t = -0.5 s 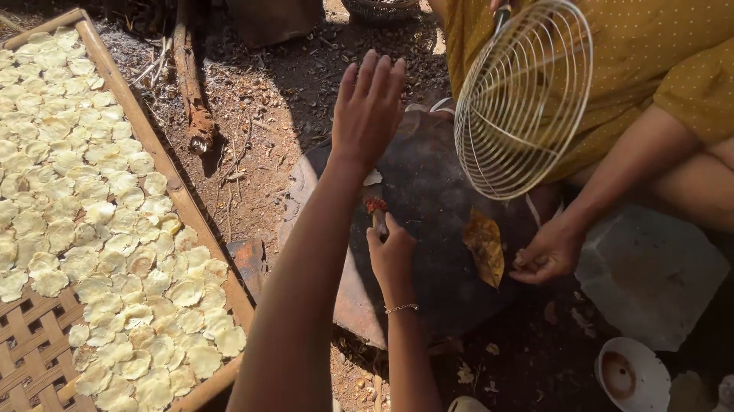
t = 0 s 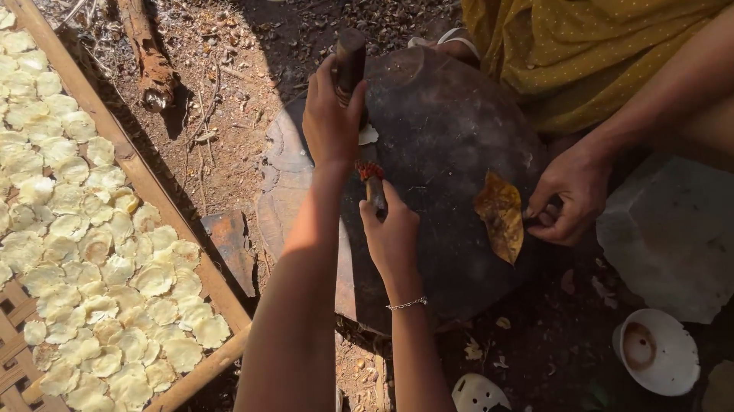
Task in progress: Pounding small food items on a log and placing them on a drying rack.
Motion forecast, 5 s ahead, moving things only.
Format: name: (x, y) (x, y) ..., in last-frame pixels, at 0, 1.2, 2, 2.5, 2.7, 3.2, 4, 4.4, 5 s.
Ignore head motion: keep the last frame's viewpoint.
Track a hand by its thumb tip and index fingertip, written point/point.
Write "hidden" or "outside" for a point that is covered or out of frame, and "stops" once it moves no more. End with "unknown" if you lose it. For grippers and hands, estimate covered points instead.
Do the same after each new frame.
metal scraper with wooden handle and red binding: (370, 174) (377, 164) (378, 164) (373, 165) (365, 139) (370, 151) (396, 173) (384, 169) (504, 250)
thin pale flattened chip: (367, 135) (367, 135) (367, 135) (367, 135) (354, 121) (356, 127) (375, 141) (360, 138) (446, 243)
dark wooden-handled pestle: (350, 74) (356, 43) stops
left hand: (363, 78)/(329, 54) (337, 148)/(335, 160) (369, 232)/(366, 245) (359, 185)/(358, 190) (376, 191)/(363, 188) (450, 239)/(449, 234) (541, 302)/(539, 290) (554, 307)/(541, 286) (445, 261)/(431, 243)
right hand: (361, 201)/(381, 181) (375, 193)/(395, 169) (372, 188)/(385, 195) (354, 29)/(365, 31) (409, 92)/(412, 96) (361, 179)/(374, 167) (392, 207)/(408, 182) (382, 216)/(396, 188) (531, 297)/(534, 252)

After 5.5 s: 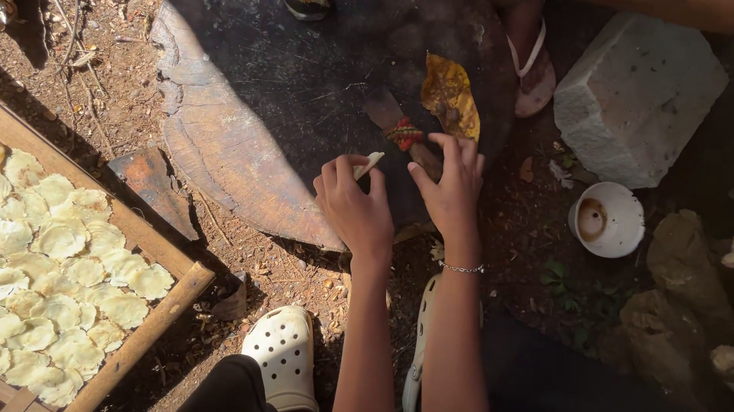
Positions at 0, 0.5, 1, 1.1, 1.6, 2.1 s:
metal scraper with wooden handle and red binding: (405, 134) (380, 127) stops
thin pale flattened chip: (368, 164) (367, 149) (340, 165) (315, 170) (94, 210) outside
left hand: (374, 170)/(363, 166) (372, 161)/(355, 137) (327, 163)/(310, 139) (307, 173)/(299, 151) (105, 235)/(120, 219) outside
right hand: (411, 167)/(431, 134) (374, 143)/(371, 140) (357, 165)/(359, 149) (338, 167)/(339, 153) (140, 195)/(143, 170) outside

